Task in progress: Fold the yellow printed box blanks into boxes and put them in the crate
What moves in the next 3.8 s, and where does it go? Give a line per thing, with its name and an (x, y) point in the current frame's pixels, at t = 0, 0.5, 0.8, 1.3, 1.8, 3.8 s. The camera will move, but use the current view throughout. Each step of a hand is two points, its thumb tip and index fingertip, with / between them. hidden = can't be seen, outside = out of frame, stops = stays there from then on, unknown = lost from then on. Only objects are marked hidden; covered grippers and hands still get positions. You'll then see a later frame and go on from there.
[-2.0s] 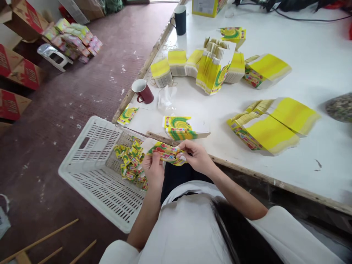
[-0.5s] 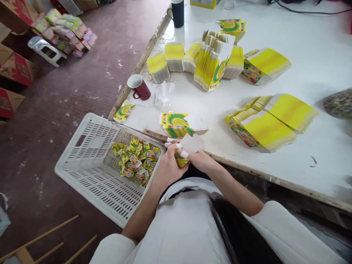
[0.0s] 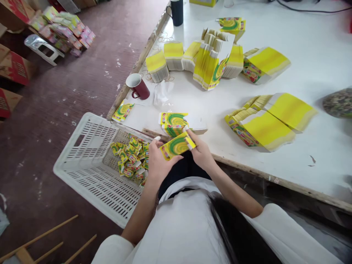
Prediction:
yellow printed box blank: (177, 146) (170, 148) (169, 147) (171, 147) (141, 155) hidden
yellow printed box blank: (177, 120) (177, 120) (177, 120) (177, 120) (177, 120) (153, 139)
left hand: (180, 155)/(163, 140) (167, 147)/(159, 141) (165, 146)/(157, 140) (166, 146)/(159, 140) (136, 153)/(127, 150) (147, 137)/(156, 128)
right hand: (186, 144)/(181, 128) (181, 153)/(173, 145) (181, 153)/(176, 150) (179, 153)/(178, 137) (171, 147)/(172, 125) (166, 147)/(168, 138)

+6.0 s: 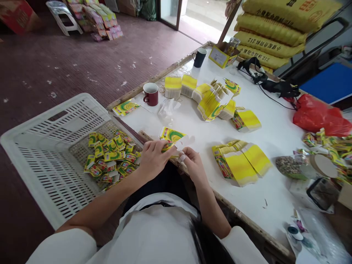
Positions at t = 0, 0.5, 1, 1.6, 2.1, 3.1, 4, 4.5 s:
yellow printed box blank: (174, 152) (176, 153) (181, 155) (176, 151) (167, 153) hidden hidden hidden
yellow printed box blank: (173, 135) (173, 135) (173, 135) (173, 135) (173, 135) (176, 138) (160, 151) (164, 151)
left hand: (168, 151)/(175, 146) (171, 152)/(179, 149) (175, 160)/(179, 151) (176, 160)/(167, 143) (166, 148)/(160, 140) (145, 150)/(140, 146) (162, 156)/(170, 150) (166, 155)/(169, 148)
right hand: (178, 154)/(182, 157) (181, 155)/(180, 155) (183, 152)/(172, 149) (188, 150)/(192, 138) (179, 159)/(172, 155) (181, 147)/(183, 143) (166, 166)/(174, 163) (161, 170)/(173, 155)

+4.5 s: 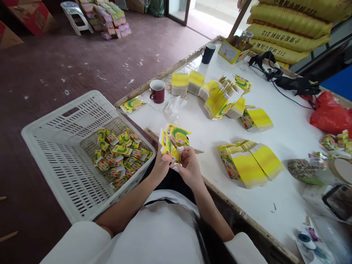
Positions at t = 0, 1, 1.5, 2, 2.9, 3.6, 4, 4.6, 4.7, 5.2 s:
yellow printed box blank: (170, 148) (176, 147) (174, 155) (180, 145) (180, 151) (179, 148) (181, 149) (185, 147) (186, 152) (179, 154)
left hand: (171, 152)/(174, 145) (168, 141)/(163, 135) (179, 168)/(178, 147) (181, 155)/(171, 138) (186, 160)/(175, 141) (171, 149)/(179, 141) (172, 148)/(182, 141) (182, 155)/(180, 140) (185, 160)/(184, 146) (181, 159)/(182, 146)
right hand: (166, 167)/(178, 152) (190, 154)/(184, 146) (182, 163)/(173, 167) (188, 156)/(183, 154) (187, 143)/(178, 145) (184, 151)/(186, 153) (188, 153)/(189, 153) (190, 149)/(182, 146) (186, 148)/(180, 143) (181, 157)/(177, 141)

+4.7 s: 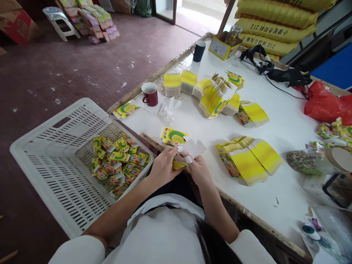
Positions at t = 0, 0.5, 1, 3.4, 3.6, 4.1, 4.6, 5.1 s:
yellow printed box blank: (183, 157) (176, 159) (174, 157) hidden hidden hidden hidden hidden
yellow printed box blank: (174, 136) (174, 136) (174, 136) (174, 136) (174, 138) (174, 137) (158, 153) (161, 170)
left hand: (183, 163)/(180, 150) (179, 163)/(180, 150) (174, 168)/(169, 149) (152, 152)/(150, 144) (153, 152)/(151, 145) (157, 154)/(153, 145) (153, 155)/(164, 146) (168, 177)/(165, 146)
right hand: (183, 152)/(176, 147) (179, 161)/(173, 145) (183, 163)/(176, 159) (222, 204)/(217, 197) (183, 144)/(185, 140) (179, 151)/(184, 146) (168, 165)/(171, 159) (179, 162)/(170, 166)

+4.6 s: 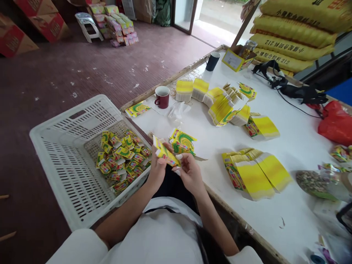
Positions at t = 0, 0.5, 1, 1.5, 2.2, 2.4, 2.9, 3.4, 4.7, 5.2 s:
yellow printed box blank: (167, 153) (167, 170) (175, 150) (179, 159) (180, 160) (181, 159) (178, 159) (174, 159) (130, 147) hidden
left hand: (163, 154)/(172, 147) (174, 177)/(173, 148) (178, 163)/(168, 144) (184, 169)/(174, 146) (178, 170)/(184, 153) (176, 166)/(177, 149) (174, 169)/(175, 152) (171, 156)/(166, 144) (129, 144)/(120, 138) (173, 161)/(170, 154)
right hand: (174, 167)/(178, 161) (186, 165)/(176, 168) (183, 167)/(188, 157) (190, 159)/(177, 157) (175, 167)/(174, 151) (186, 162)/(184, 146) (185, 166)/(179, 161) (184, 166)/(180, 161) (191, 150)/(193, 146) (191, 150)/(193, 147)

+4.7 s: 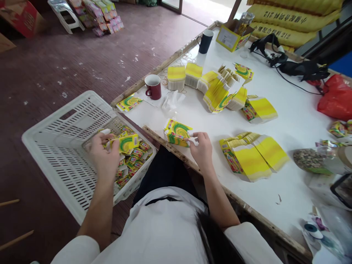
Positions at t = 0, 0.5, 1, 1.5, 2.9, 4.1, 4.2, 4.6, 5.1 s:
yellow printed box blank: (179, 131) (178, 131) (147, 149) (159, 147) (176, 147) (175, 149) (174, 151) (167, 145) (170, 147)
left hand: (121, 140)/(111, 134) (168, 152)/(165, 145) (139, 145)/(162, 145) (164, 147)/(166, 141) (184, 161)/(173, 139) (176, 159)/(177, 142) (177, 158)/(174, 139) (165, 146)/(159, 140) (168, 147)/(163, 141)
right hand: (186, 140)/(188, 136) (186, 140)/(188, 136) (163, 168)/(172, 164) (176, 154)/(181, 150) (188, 139)/(179, 148) (173, 158)/(171, 141) (179, 156)/(175, 140) (181, 153)/(175, 142) (179, 159)/(181, 138)

